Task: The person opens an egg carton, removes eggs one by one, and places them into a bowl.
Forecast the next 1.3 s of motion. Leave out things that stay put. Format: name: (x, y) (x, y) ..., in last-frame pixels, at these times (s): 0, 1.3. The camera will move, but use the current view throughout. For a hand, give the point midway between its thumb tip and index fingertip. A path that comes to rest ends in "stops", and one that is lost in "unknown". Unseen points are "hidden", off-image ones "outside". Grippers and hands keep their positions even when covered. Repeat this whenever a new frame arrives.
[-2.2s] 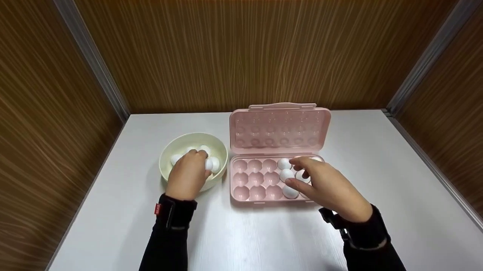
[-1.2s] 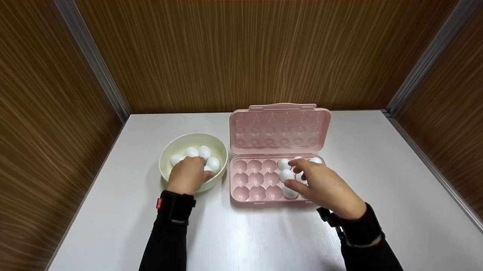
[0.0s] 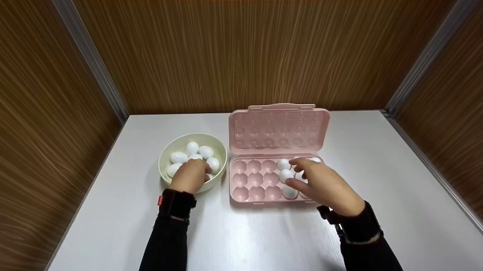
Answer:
white egg: (290, 192) (287, 173)
left hand: (213, 172) (257, 172)

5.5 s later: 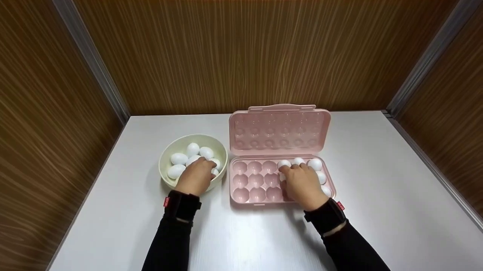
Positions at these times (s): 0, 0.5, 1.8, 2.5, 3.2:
white egg: (284, 177) (285, 172) (279, 179) (278, 179) (265, 169)
left hand: (220, 170) (219, 166) (288, 182) (286, 179) (275, 171)

